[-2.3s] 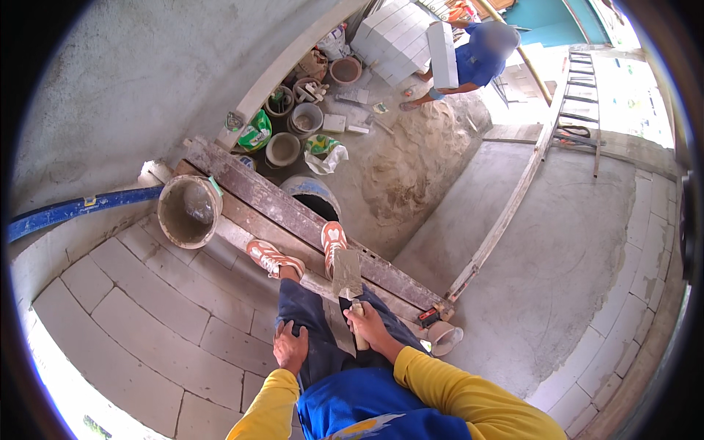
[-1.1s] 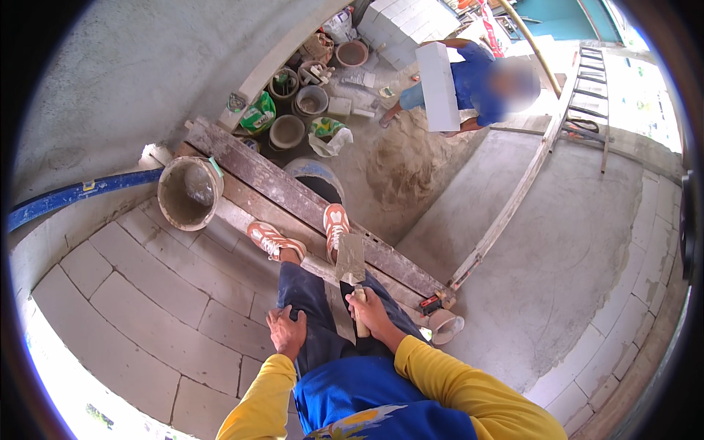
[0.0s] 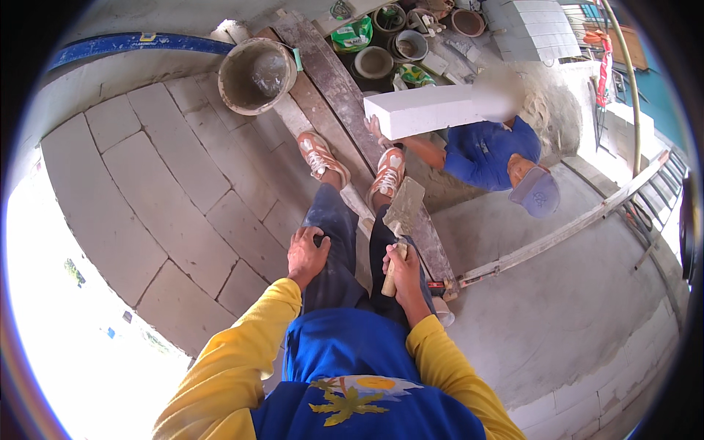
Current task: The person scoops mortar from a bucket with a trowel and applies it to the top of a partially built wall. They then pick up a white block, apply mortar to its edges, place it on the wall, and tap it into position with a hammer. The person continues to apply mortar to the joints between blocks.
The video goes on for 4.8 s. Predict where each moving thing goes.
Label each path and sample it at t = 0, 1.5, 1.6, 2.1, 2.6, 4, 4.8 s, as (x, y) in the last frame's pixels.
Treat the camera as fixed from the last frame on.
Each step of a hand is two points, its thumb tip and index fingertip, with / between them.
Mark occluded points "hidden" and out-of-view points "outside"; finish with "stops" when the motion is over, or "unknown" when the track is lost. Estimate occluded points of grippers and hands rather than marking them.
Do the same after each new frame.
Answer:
mortar trowel with wooden handle: (399, 228) (433, 106) (428, 107) (429, 119) (482, 177) (286, 67) (277, 73)
white aerated concrete block: (427, 111) (328, 124) (323, 125) (326, 127) (353, 148) (255, 177) (225, 171)
left hand: (327, 240)/(319, 234) (312, 131)/(278, 132) (296, 128)/(263, 143) (266, 120)/(244, 156) (310, 129)/(290, 152) (302, 226)/(256, 211) (264, 220)/(230, 205)
right hand: (389, 246)/(393, 249) (421, 95)/(431, 98) (419, 93)/(425, 100) (411, 97)/(410, 106) (469, 167)/(475, 164) (291, 73)/(304, 64) (278, 74)/(290, 72)

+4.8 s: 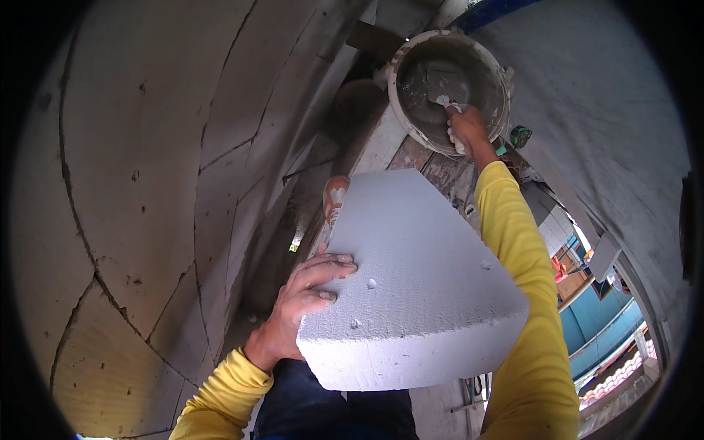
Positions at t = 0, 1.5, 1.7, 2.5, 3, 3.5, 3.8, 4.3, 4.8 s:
mortar trowel with wooden handle: (444, 101) (521, 236) (532, 242) (587, 311) (468, 344) (562, 301) (467, 361) (623, 293) (630, 305)
white aerated concrete block: (409, 280) (413, 238) (416, 247) (494, 269) (516, 254) (506, 261) (516, 250) (479, 302) (480, 290)
left hand: (354, 347)/(332, 300) (368, 302)/(323, 195) (366, 305)/(327, 207) (455, 308)/(420, 263) (470, 293)/(433, 253) (464, 304)/(428, 258) (454, 304)/(441, 276) (440, 326)/(402, 290) (441, 323)/(396, 277)
right hand: (445, 105)/(450, 118) (521, 263)/(549, 271) (536, 264)/(558, 272) (543, 361)/(573, 348) (462, 383)/(485, 385) (543, 357)/(564, 354) (496, 395)/(514, 391) (630, 344)/(646, 333) (593, 339)/(615, 328)

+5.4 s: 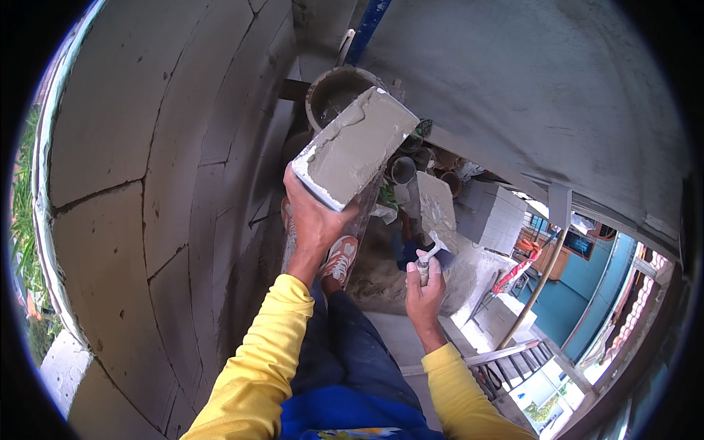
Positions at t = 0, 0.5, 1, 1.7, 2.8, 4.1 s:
mortar trowel with wooden handle: (435, 225) (387, 190) (385, 168) (438, 179) (445, 146) (400, 173)
white aerated concrete block: (354, 148) (361, 128) (397, 126) (377, 138) (354, 143) (307, 182)
left hand: (355, 199)/(298, 158) (365, 177)/(309, 133) (391, 185)/(348, 146) (380, 193)/(330, 149) (361, 198)/(305, 161) (324, 232)/(269, 210)
right hand: (410, 260)/(418, 252) (385, 224)/(366, 231) (390, 222)/(409, 204) (449, 208)/(428, 219) (425, 189)/(425, 187) (394, 198)/(403, 192)

